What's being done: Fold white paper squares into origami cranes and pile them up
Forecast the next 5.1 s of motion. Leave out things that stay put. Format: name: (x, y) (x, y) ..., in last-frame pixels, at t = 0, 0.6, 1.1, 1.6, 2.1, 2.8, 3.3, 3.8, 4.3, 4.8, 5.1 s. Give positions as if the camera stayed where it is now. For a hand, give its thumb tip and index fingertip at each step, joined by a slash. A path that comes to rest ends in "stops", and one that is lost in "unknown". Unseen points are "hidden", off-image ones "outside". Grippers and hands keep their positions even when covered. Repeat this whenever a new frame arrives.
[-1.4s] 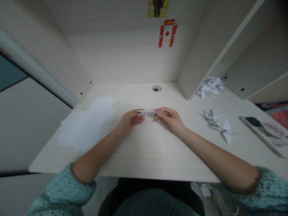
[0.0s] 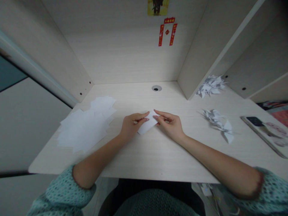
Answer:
white paper square: (148, 122) (148, 123) (149, 119) (150, 119) (149, 119) (151, 116) (150, 115) (150, 121) (148, 118) (150, 114) (149, 115)
left hand: (148, 119)/(150, 113) (147, 119)/(150, 113) (146, 116)/(147, 111) (146, 116)/(147, 111) (146, 116)/(146, 111) (152, 123)/(149, 127) (152, 123)/(149, 127) (150, 126)/(146, 129) (146, 115)/(145, 115) (147, 116)/(147, 118) (144, 113)/(145, 114)
right hand: (155, 118)/(153, 111) (156, 117)/(154, 112) (153, 118)/(153, 111) (150, 120)/(153, 126) (151, 120)/(155, 126) (154, 117)/(159, 126) (157, 112)/(160, 120) (155, 116)/(154, 108) (151, 124)/(153, 126) (149, 122)/(150, 123) (149, 124)/(149, 125)

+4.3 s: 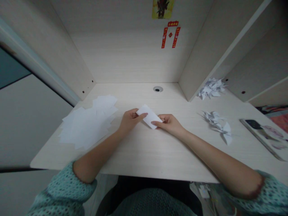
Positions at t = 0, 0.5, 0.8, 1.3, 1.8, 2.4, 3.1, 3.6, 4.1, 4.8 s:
left hand: (147, 114)/(146, 114) (148, 116)/(148, 117) (146, 113)/(147, 114) (141, 108)/(142, 108) (137, 106)/(138, 105) (143, 110)/(144, 111) (147, 115)/(147, 115) (147, 115)/(145, 112) (153, 120)/(155, 120) (145, 113)/(146, 117)
right hand: (152, 123)/(154, 125) (151, 121)/(151, 123) (150, 123)/(150, 124) (149, 125)/(150, 128) (151, 121)/(151, 123) (149, 125)/(149, 128) (153, 119)/(152, 117) (154, 119)/(154, 120) (152, 122)/(152, 124) (158, 115)/(158, 116)

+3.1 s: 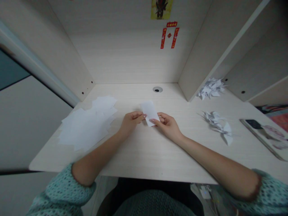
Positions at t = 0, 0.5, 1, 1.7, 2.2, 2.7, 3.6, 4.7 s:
white paper square: (150, 113) (149, 116) (152, 118) (149, 113) (149, 113) (149, 113) (150, 118) (149, 119)
left hand: (147, 115)/(147, 116) (147, 116)/(145, 113) (153, 121)/(155, 121) (145, 114)/(146, 118) (143, 112)/(145, 114) (143, 113)/(146, 112) (150, 118)/(148, 111) (147, 118)/(148, 113)
right hand: (153, 120)/(152, 118) (154, 119)/(154, 120) (151, 123)/(152, 125) (158, 115)/(158, 117) (160, 114)/(161, 107) (156, 119)/(155, 114) (156, 118)/(159, 112) (157, 116)/(156, 109)

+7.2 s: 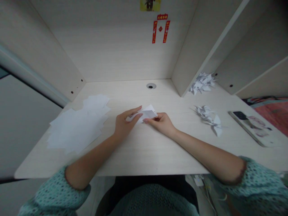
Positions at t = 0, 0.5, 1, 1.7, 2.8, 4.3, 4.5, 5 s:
white paper square: (144, 115) (146, 111) (146, 109) (145, 111) (144, 112) (143, 110) (143, 110) (141, 109)
left hand: (141, 115)/(140, 107) (147, 119)/(145, 116) (146, 118)/(144, 116) (144, 117)/(143, 116) (143, 116)/(142, 118) (144, 117)/(144, 121) (144, 116)/(144, 121) (144, 115)/(144, 119)
right hand: (145, 121)/(145, 122) (147, 116)/(146, 118) (147, 117)/(146, 117) (147, 117)/(144, 117) (149, 113)/(147, 116) (146, 117)/(147, 118) (148, 116)/(149, 118) (151, 112)/(153, 115)

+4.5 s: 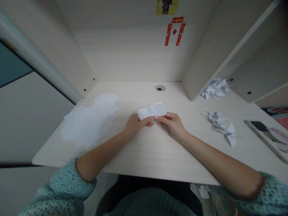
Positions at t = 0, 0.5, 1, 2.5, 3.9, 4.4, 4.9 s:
white paper square: (152, 111) (150, 109) (144, 106) (151, 110) (154, 111) (154, 109) (155, 114)
left hand: (153, 118)/(152, 122) (153, 116)/(152, 120) (147, 112)/(147, 116) (145, 111)/(145, 114) (147, 114)/(149, 110) (143, 110)/(145, 108) (142, 113)/(148, 108)
right hand: (156, 117)/(157, 119) (160, 114)/(162, 117) (170, 107)/(171, 109) (165, 112)/(160, 108) (158, 120)/(155, 114) (164, 111)/(169, 108) (165, 110)/(163, 106)

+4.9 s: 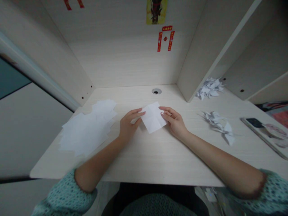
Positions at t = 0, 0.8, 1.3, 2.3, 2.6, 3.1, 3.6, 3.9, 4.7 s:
white paper square: (153, 118) (149, 115) (149, 116) (150, 122) (150, 121) (150, 119) (148, 121) (149, 122) (147, 124)
left hand: (140, 118)/(145, 113) (141, 114)/(141, 110) (144, 116)/(140, 110) (147, 122)/(151, 114) (152, 127)/(150, 115) (149, 124)/(148, 113) (147, 121)/(148, 117) (147, 119)/(148, 116) (145, 118)/(148, 117)
right hand: (162, 113)/(160, 109) (159, 117)/(158, 112) (155, 125)/(155, 115) (153, 126)/(155, 118) (153, 125)/(155, 118) (153, 124)/(156, 112) (151, 128)/(154, 111) (151, 129)/(153, 110) (151, 126)/(151, 120)

